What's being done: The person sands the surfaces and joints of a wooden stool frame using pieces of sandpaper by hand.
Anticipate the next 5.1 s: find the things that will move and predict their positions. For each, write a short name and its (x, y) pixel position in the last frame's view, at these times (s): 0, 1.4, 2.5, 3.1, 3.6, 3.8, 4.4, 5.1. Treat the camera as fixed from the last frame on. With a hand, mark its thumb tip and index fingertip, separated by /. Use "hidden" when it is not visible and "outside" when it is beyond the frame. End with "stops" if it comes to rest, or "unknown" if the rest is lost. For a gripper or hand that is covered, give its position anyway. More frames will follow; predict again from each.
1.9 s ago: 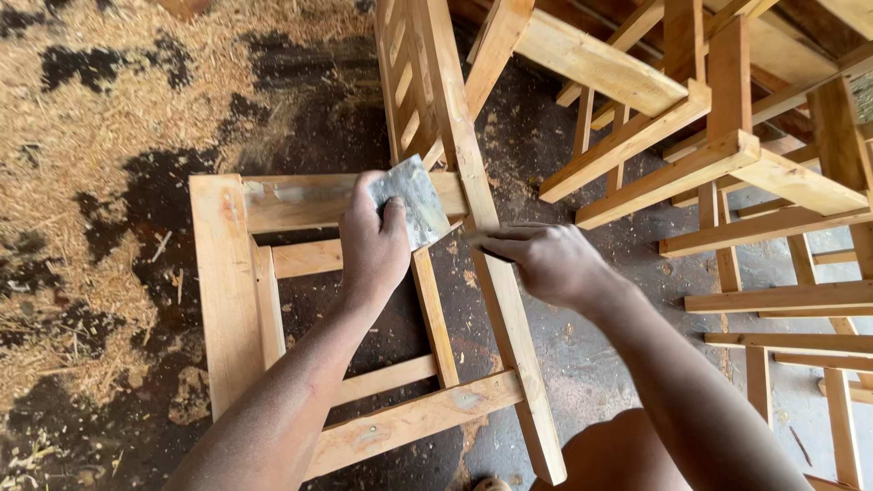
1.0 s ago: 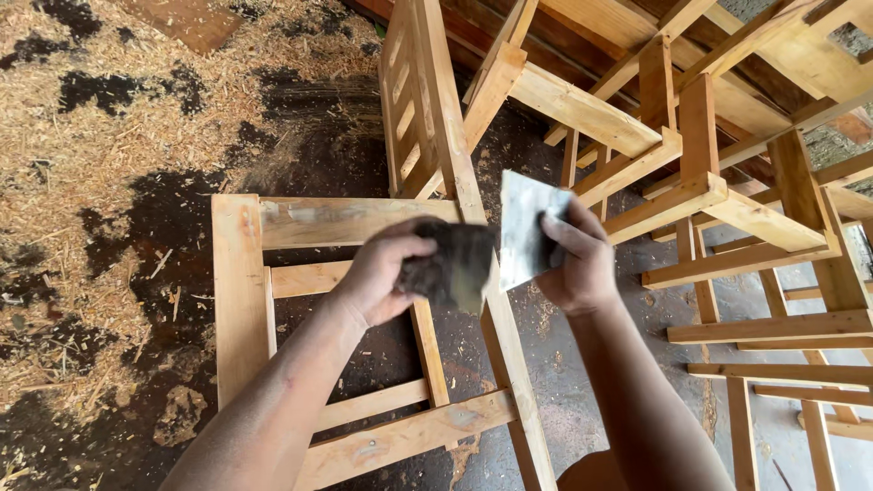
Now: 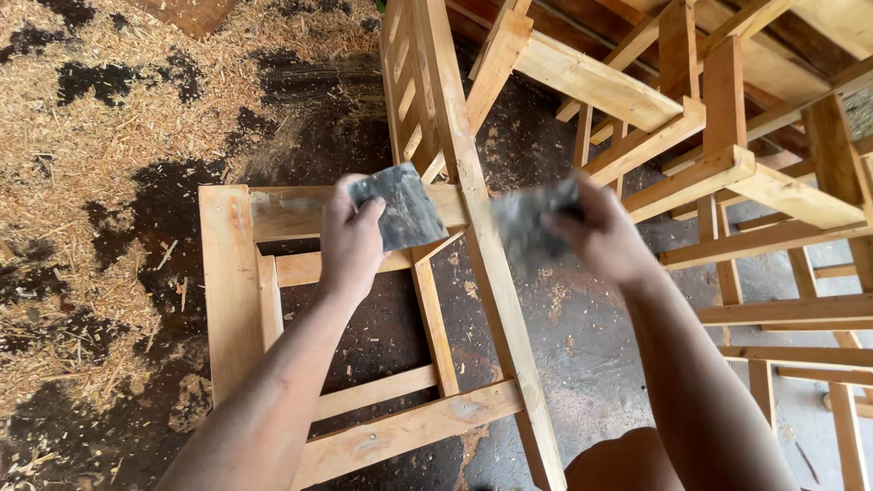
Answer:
mottled gray square scraper sheet: (398, 206) (390, 210) (385, 192) (376, 194) (379, 182) (385, 202) (432, 222) (395, 199)
smooth gray square scraper sheet: (535, 222) (466, 183) (504, 134) (452, 122) (463, 81) (459, 145) (531, 194) (484, 181)
left hand: (384, 204)/(387, 193) (374, 203)/(374, 191) (366, 189)/(363, 174) (363, 191)/(356, 173) (366, 191)/(359, 173) (369, 191)/(362, 174) (409, 210)/(416, 192) (377, 190)/(376, 178)
right hand: (541, 222)/(544, 217) (488, 177)/(460, 177) (515, 134)/(494, 129) (481, 133)/(439, 120) (473, 85)/(451, 84) (470, 132)/(457, 132) (540, 204)/(516, 183) (504, 192)/(486, 173)

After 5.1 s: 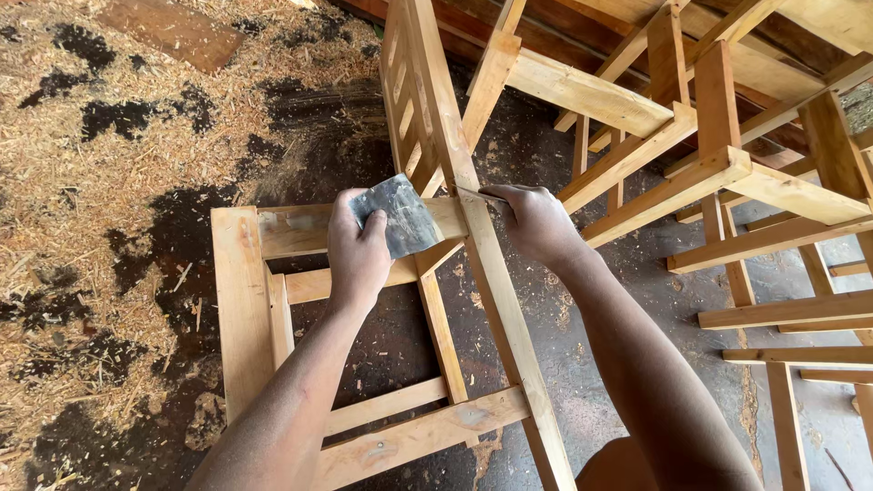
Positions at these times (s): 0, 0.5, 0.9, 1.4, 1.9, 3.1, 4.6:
mottled gray square scraper sheet: (397, 217) (402, 222) (417, 229) (439, 251) (443, 250) (427, 242) (401, 228)
smooth gray square scraper sheet: (482, 196) (475, 225) (479, 226) (526, 223) (539, 239) (514, 282) (461, 213)
left hand: (379, 210)/(378, 198) (384, 211)/(383, 199) (399, 224)/(397, 214) (414, 234)/(426, 222) (423, 239)/(432, 224) (408, 236)/(414, 218) (383, 218)/(382, 207)
right hand: (501, 205)/(483, 189) (498, 232)/(468, 222) (484, 246)/(477, 219) (540, 216)/(538, 203) (550, 249)/(553, 243) (525, 286)/(526, 290) (466, 237)/(457, 217)

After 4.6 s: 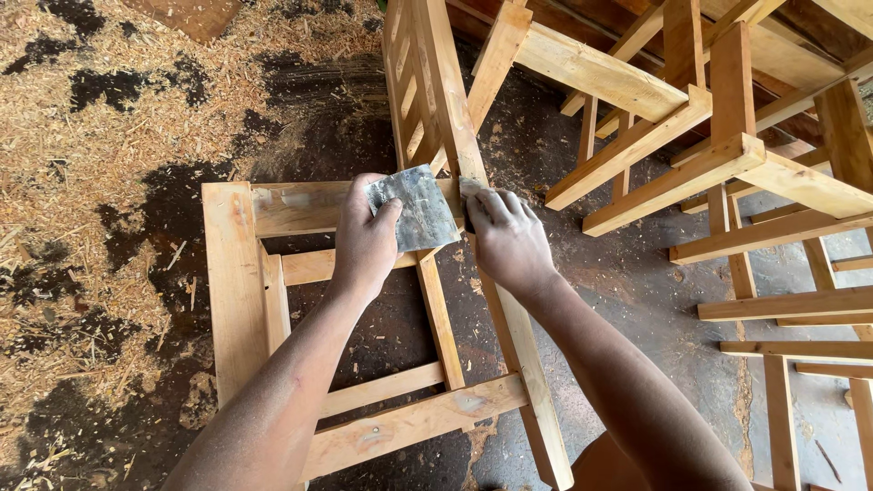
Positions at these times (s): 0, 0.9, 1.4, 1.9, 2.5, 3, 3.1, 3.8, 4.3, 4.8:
wooden chair frame with slatted back: (400, 259) (400, 259) (400, 259) (400, 259) (400, 259) (400, 259) (400, 259) (400, 259) (393, 293) (358, 306)
mottled gray square scraper sheet: (415, 209) (416, 213) (415, 214) (422, 199) (477, 292) (420, 226) (419, 224) (315, 182) (190, 274) (187, 249)
smooth gray square scraper sheet: (476, 195) (498, 189) (516, 215) (538, 248) (576, 303) (533, 364) (520, 382) (534, 299) (483, 287) (461, 306)
left hand: (397, 199)/(395, 187) (398, 201)/(398, 191) (397, 203)/(397, 192) (395, 201)/(400, 187) (466, 265)/(472, 259) (403, 215)/(403, 204) (403, 211)/(403, 201) (282, 180)/(287, 174) (157, 284)/(162, 281) (145, 259)/(146, 269)
right hand: (481, 220)/(472, 200) (504, 202)/(481, 191) (530, 227)/(528, 224) (542, 253)/(522, 236) (606, 290)/(608, 285) (546, 377)/(541, 368) (529, 398)/(519, 388) (555, 290)/(542, 284) (502, 274)/(488, 269) (480, 301)/(466, 293)

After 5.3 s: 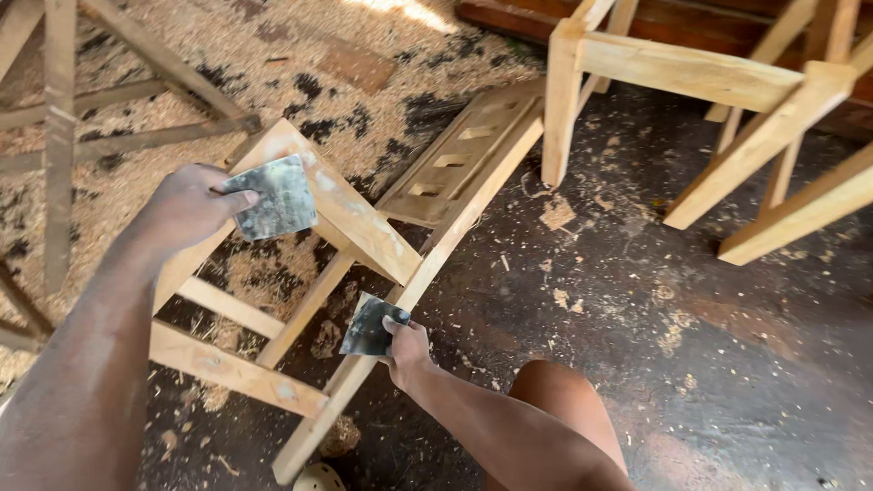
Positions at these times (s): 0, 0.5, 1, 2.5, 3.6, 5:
wooden chair frame with slatted back: (334, 266) (297, 270) (283, 260) (336, 240) stops
mottled gray square scraper sheet: (271, 198) (286, 250) (343, 320) (420, 371) (435, 357) hidden
smooth gray square scraper sheet: (372, 326) (366, 349) (410, 333) (444, 336) (470, 309) (460, 333)
left hand: (252, 202)/(240, 204) (268, 262)/(262, 256) (315, 338)/(318, 335) (376, 366)/(371, 368) (419, 349)/(417, 347) (440, 333)/(443, 311)
right hand: (388, 318)/(385, 317) (372, 337)/(377, 339) (424, 319)/(422, 322) (447, 330)/(451, 332) (472, 317)/(468, 324) (465, 334)/(463, 340)

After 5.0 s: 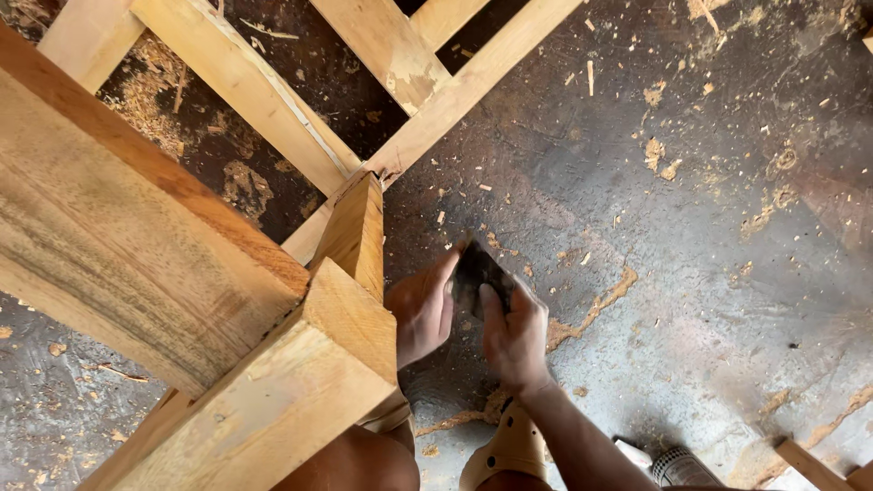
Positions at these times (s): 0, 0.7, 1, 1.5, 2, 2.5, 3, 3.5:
mottled gray square scraper sheet: hidden hidden (472, 266) (451, 251) (433, 238) (444, 266) (430, 255) (432, 260)
smooth gray square scraper sheet: (480, 277) (489, 280) (500, 276) (492, 285) (488, 304) (430, 312) (425, 296) (408, 316)
left hand: (452, 286)/(464, 254) (459, 287)/(467, 261) (458, 289)/(463, 264) (452, 287)/(459, 258) (425, 252)/(427, 241) (441, 269)/(449, 286) (422, 256)/(439, 280) (441, 278)/(453, 280)
right hand: (490, 284)/(482, 287) (499, 280)/(492, 274) (504, 275)/(497, 273) (503, 282)/(495, 280) (502, 305)/(493, 295) (444, 334)/(436, 308) (445, 325)/(434, 294) (432, 333)/(431, 302)

